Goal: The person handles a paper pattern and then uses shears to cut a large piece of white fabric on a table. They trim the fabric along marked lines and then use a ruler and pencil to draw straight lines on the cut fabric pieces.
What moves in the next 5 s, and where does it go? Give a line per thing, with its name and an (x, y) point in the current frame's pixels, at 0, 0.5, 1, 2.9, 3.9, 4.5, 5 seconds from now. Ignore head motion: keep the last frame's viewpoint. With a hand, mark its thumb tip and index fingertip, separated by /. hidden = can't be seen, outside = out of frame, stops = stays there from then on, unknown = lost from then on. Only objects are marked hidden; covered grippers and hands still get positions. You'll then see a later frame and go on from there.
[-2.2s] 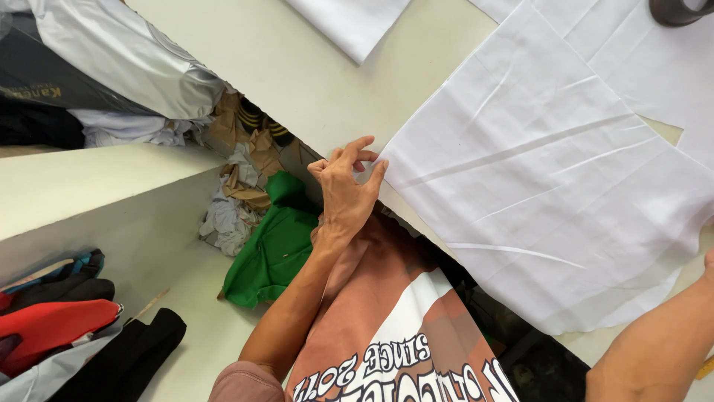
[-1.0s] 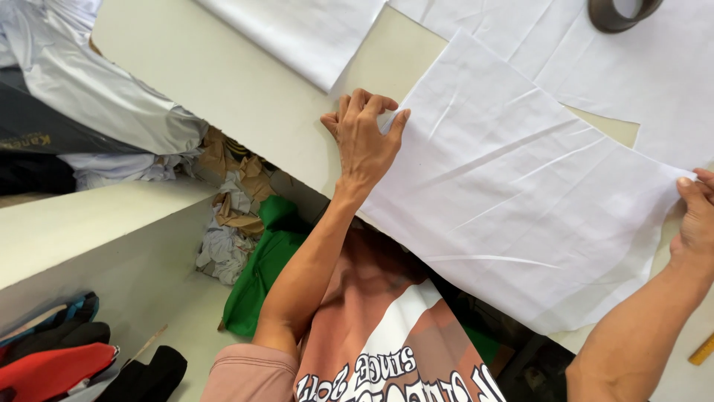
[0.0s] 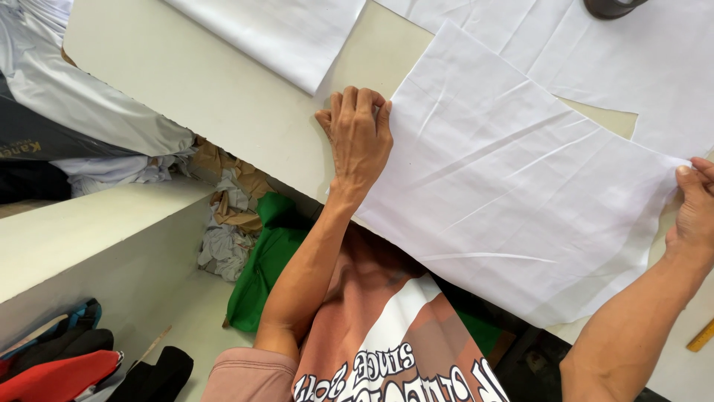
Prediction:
yellow ruler: (702, 336) (702, 336) (702, 336) outside (429, 123) stops
orange pencil: hidden hidden hidden hidden (487, 168) (472, 173) (473, 173)
left hand: (384, 105)/(379, 112) (450, 156)/(444, 131) (445, 177)/(440, 155) (426, 174)/(427, 164) (425, 130)/(417, 116) (430, 128)/(416, 110) (432, 127)/(415, 108)
right hand: (681, 169)/(692, 159) (660, 205)/(674, 200) (635, 369)/(638, 395) outside (471, 150)/(485, 141) (465, 150)/(478, 141) (465, 149)/(479, 139)

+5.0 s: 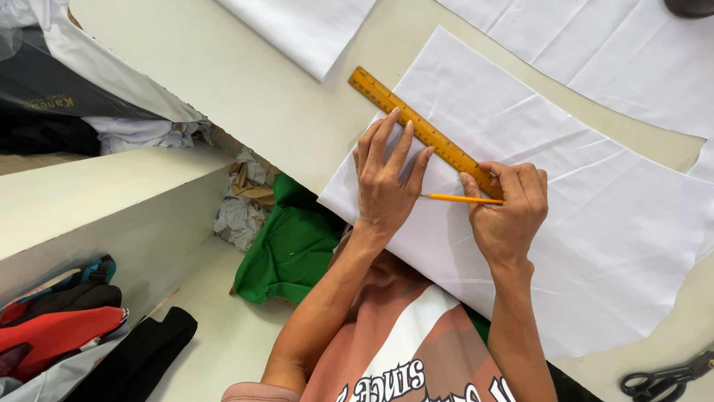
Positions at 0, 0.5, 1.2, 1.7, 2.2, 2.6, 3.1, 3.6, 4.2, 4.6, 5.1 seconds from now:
orange pencil: (471, 200) (469, 201) (471, 200) (471, 198) (590, 81) (575, 66) (538, 60) (512, 45) hidden hidden hidden
left hand: (430, 147)/(414, 124) (430, 147)/(413, 124) (429, 146)/(413, 124) (435, 142)/(414, 129) (434, 134)/(415, 131) (432, 132)/(413, 130) stops
right hand: (466, 172)/(483, 164) (467, 171)/(481, 162) (466, 169)/(481, 162) (464, 170)/(479, 163) (592, 81)/(602, 87) (577, 56)/(582, 56) (527, 59)/(520, 57) (497, 57)/(484, 54) (469, 47)/(467, 44) (481, 61)/(479, 61) (516, 73)/(507, 79)

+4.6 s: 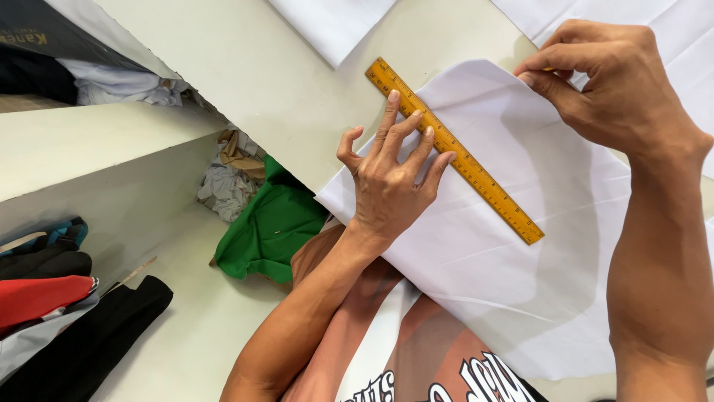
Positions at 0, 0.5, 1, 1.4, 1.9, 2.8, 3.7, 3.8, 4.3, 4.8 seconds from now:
cut white fabric panel: (525, 221) (525, 221) (526, 219) (525, 219) (522, 240) stops
yellow ruler: (454, 151) (454, 151) (454, 151) (454, 151) (454, 151) (453, 137) (472, 153) (497, 172) (453, 149) (461, 148)
orange pencil: hidden hidden hidden (526, 27) (517, 95) (504, 200) (485, 287) (455, 302) (451, 255) (351, 156)
left hand: (450, 145)/(433, 141) (450, 144)/(433, 139) (450, 143)/(432, 138) (447, 141)/(429, 140) (448, 142)/(431, 141) (379, 194)/(376, 190) (405, 260)/(418, 244) (415, 277)/(425, 269) (394, 231)/(394, 186) (362, 154)/(367, 161)
right hand: (521, 72)/(519, 73) (556, 91)/(545, 96) (529, 63)/(530, 62) (511, 34)/(506, 35) unknown

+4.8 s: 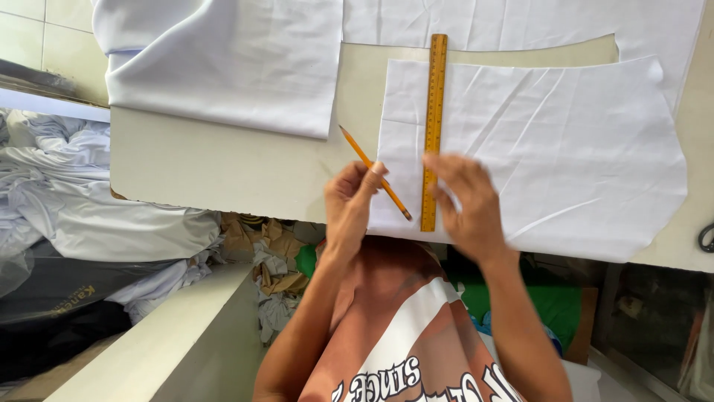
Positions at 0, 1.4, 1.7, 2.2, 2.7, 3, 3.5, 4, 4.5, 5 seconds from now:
orange pencil: (375, 173) (327, 157) (327, 158) (318, 159) (331, 149) (346, 140) (364, 131) (378, 123) (375, 137) (367, 151)
left hand: (381, 166)/(386, 170) (336, 155)/(339, 155) (336, 155)/(339, 154) (323, 158)/(323, 143) (330, 155)/(330, 143) (336, 148)/(343, 140) (353, 133)/(363, 124) (385, 122)/(388, 122) (383, 130)/(389, 136) (378, 147)/(382, 158)
right hand: (427, 185)/(419, 160) (427, 158)/(434, 116) stops

